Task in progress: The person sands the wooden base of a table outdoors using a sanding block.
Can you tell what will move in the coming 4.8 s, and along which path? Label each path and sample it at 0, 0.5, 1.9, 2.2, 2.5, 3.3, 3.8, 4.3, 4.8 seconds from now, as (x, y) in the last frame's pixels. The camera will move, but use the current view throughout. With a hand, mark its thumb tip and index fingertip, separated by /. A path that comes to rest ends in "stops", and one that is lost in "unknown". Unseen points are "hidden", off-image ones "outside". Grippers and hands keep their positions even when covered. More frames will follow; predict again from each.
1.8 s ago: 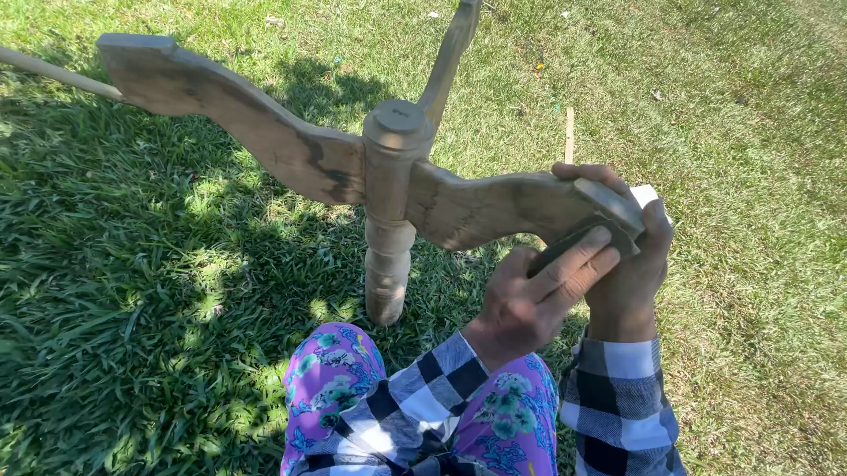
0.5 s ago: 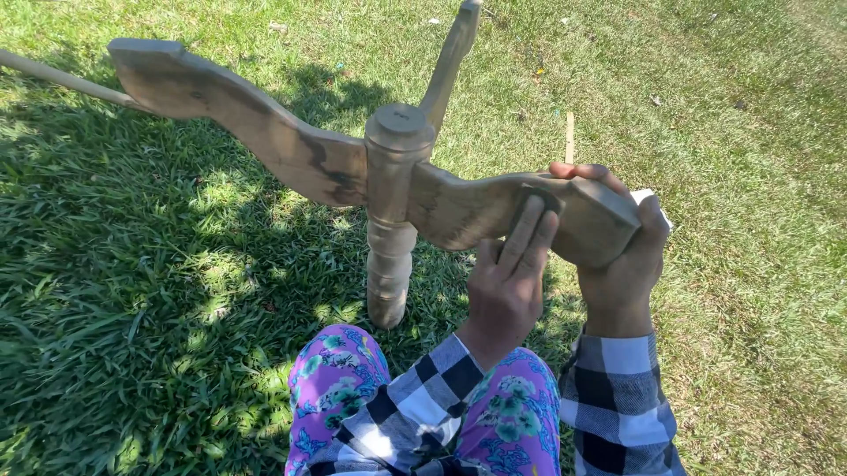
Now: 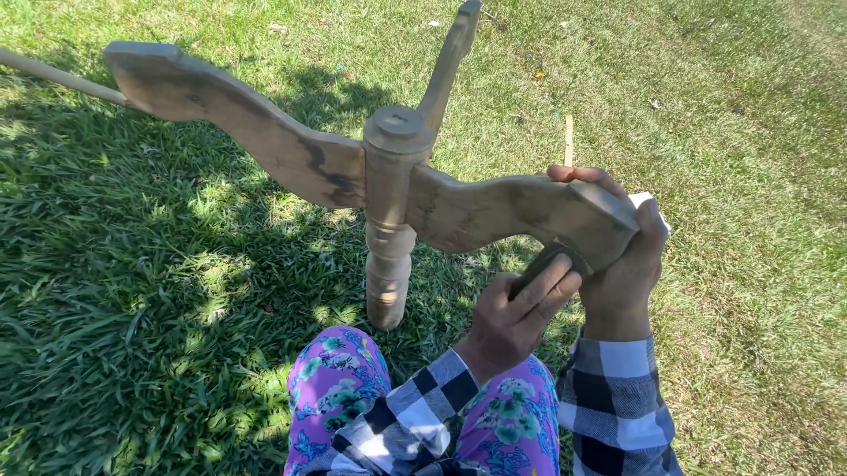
dark sanding block: (545, 264) (507, 218) (527, 228) (529, 196) (530, 197) (539, 203) (544, 205) (552, 256) (557, 260)
left hand: (549, 299)/(576, 279) (511, 257)/(520, 221) (532, 270)/(542, 233) (541, 254)/(550, 208) (537, 249)/(541, 205) (546, 257)/(552, 213) (551, 264)/(561, 222) (551, 294)/(578, 266) (558, 297)/(592, 272)

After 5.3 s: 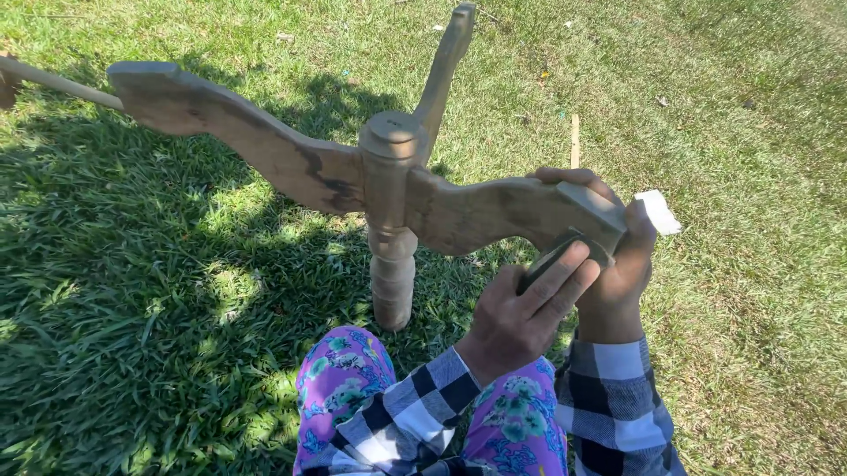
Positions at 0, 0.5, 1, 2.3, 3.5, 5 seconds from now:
three-legged wooden table base: (389, 185) (384, 183) (383, 187) (381, 189) (383, 206) (431, 195)
dark sanding block: (559, 255) (543, 200) (523, 200) (524, 230) (410, 222) (318, 304)
left hand: (558, 293)/(593, 268) (545, 260)/(557, 214) (536, 257)/(535, 211) (530, 277)/(535, 241) (444, 247)/(428, 212) (306, 295)/(319, 280)
right hand: (651, 198)/(561, 175) (645, 198)/(555, 176) (641, 206)/(553, 182) (641, 205)/(557, 178) (596, 281)/(620, 244) (562, 321)/(574, 276)

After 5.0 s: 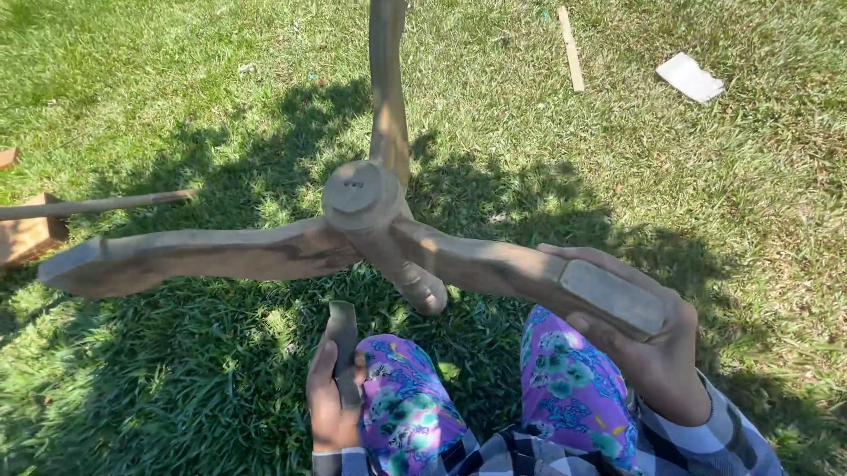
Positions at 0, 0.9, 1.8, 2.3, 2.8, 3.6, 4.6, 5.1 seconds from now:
three-legged wooden table base: (375, 231) (373, 235) (381, 228) (382, 229) (380, 230) (388, 231) (384, 234) (356, 230)
dark sanding block: (344, 344) (429, 250) (407, 218) (424, 231) (428, 236) (410, 226) (437, 239) (455, 235)
left hand: (327, 342)/(338, 319) (417, 287)/(425, 251) (398, 259)/(418, 222) (409, 269)/(426, 229) (411, 268)/(429, 233) (393, 278)/(423, 232) (424, 272)/(437, 237) (444, 270)/(456, 230)
right hand: (566, 318)/(568, 255) (553, 330)/(552, 262) (545, 322)/(543, 257) (540, 324)/(538, 257) (542, 331)/(541, 262) (540, 322)/(537, 255) (537, 318)/(535, 249) (546, 297)/(554, 248)

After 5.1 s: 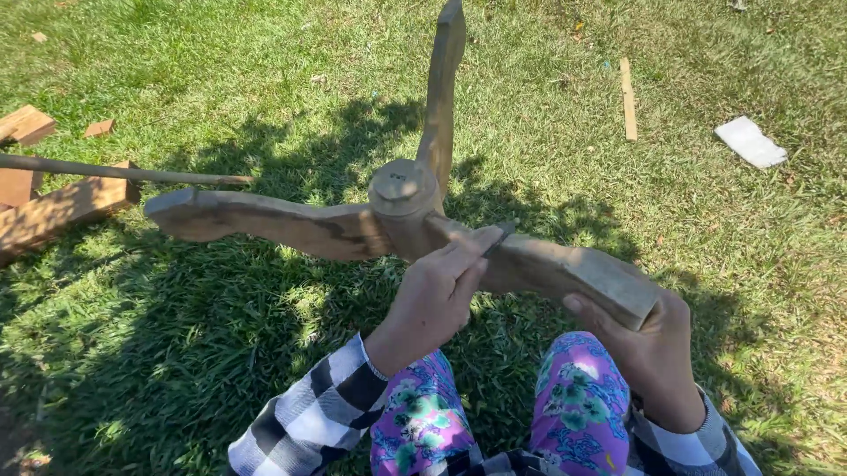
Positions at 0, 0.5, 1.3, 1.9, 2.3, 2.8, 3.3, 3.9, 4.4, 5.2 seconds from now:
dark sanding block: (496, 235) (537, 236) (546, 240) (514, 227) (512, 227) (505, 229) (470, 222) (476, 230) (457, 216) (553, 198)
left hand: (482, 265)/(498, 232) (511, 275)/(529, 232) (519, 291)/(543, 235) (498, 273)/(514, 228) (495, 269)/(511, 226) (482, 254)/(498, 226) (463, 253)/(476, 224) (459, 253)/(474, 225) (447, 241)/(460, 216) (527, 251)/(553, 198)
right hand: (572, 306)/(585, 264) (570, 296)/(580, 254) (563, 298)/(574, 256) (558, 293)/(570, 253) (565, 293)/(575, 254) (573, 296)/(585, 254) (578, 294)/(589, 252) (580, 298)/(591, 256) (582, 295)/(595, 255) (527, 248)/(525, 221)

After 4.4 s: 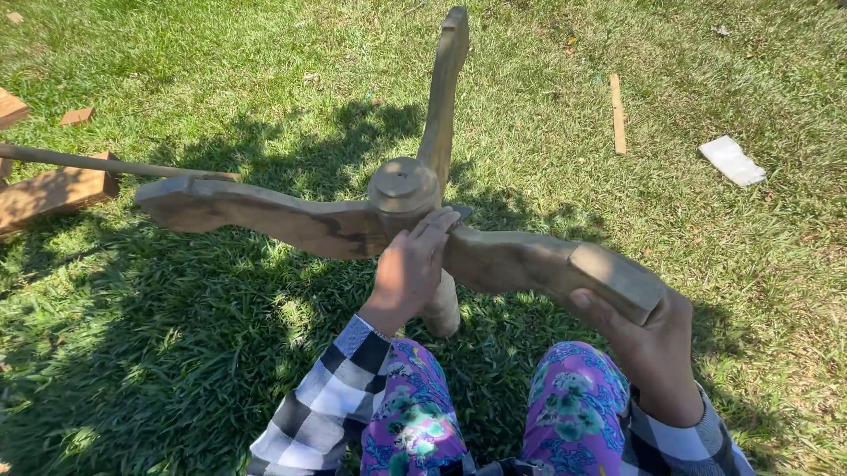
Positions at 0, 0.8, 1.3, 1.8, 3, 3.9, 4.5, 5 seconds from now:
three-legged wooden table base: (406, 219) (409, 222) (394, 211) (401, 208) (409, 214) (397, 208) (400, 199) (406, 205)
dark sanding block: (455, 216) (559, 199) (538, 159) (572, 171) (527, 173) (588, 187) (585, 203) (564, 172)
left hand: (444, 240)/(458, 216) (531, 252)/(560, 199) (513, 204)/(548, 162) (531, 208)/(566, 167) (519, 234)/(541, 185) (536, 216)/(587, 179) (543, 211)/(584, 190) (527, 218)/(565, 180)
right hand: (578, 298)/(591, 258) (528, 250)/(526, 222) (505, 209)/(505, 182) (513, 219)/(522, 204) (503, 215)/(505, 199) (496, 227)/(507, 211) (498, 234)/(496, 208) (513, 226)/(514, 196)

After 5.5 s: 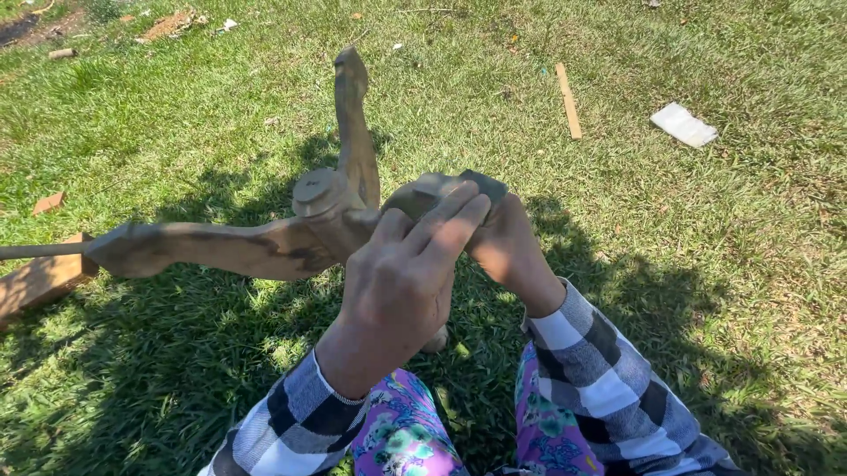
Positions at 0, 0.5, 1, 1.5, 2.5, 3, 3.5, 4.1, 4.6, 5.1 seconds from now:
three-legged wooden table base: (339, 227) (339, 230) (336, 234) (352, 234) (321, 255) (331, 257) (340, 250) (349, 247) (355, 246) (358, 240)
dark sanding block: (476, 189) (441, 184) (480, 192) (379, 197) (447, 328) (451, 334) (413, 338) (351, 305) (338, 225) (355, 216)
left hand: (444, 243)/(474, 192) (428, 239)/(450, 183) (441, 228)/(475, 187) (362, 229)/(372, 197) (441, 339)/(450, 324) (443, 343)/(452, 330) (403, 356)/(414, 337) (343, 334)/(344, 304) (330, 262)/(345, 225) (340, 256)/(357, 215)
right hand: (437, 222)/(431, 194) (448, 232)/(450, 208) (454, 242)/(449, 222) (468, 248)/(478, 213) (497, 249)/(494, 221) (511, 255)/(504, 224) (520, 279)/(518, 254) (513, 316)/(503, 300) (505, 321)/(496, 302) (500, 312)/(489, 296)

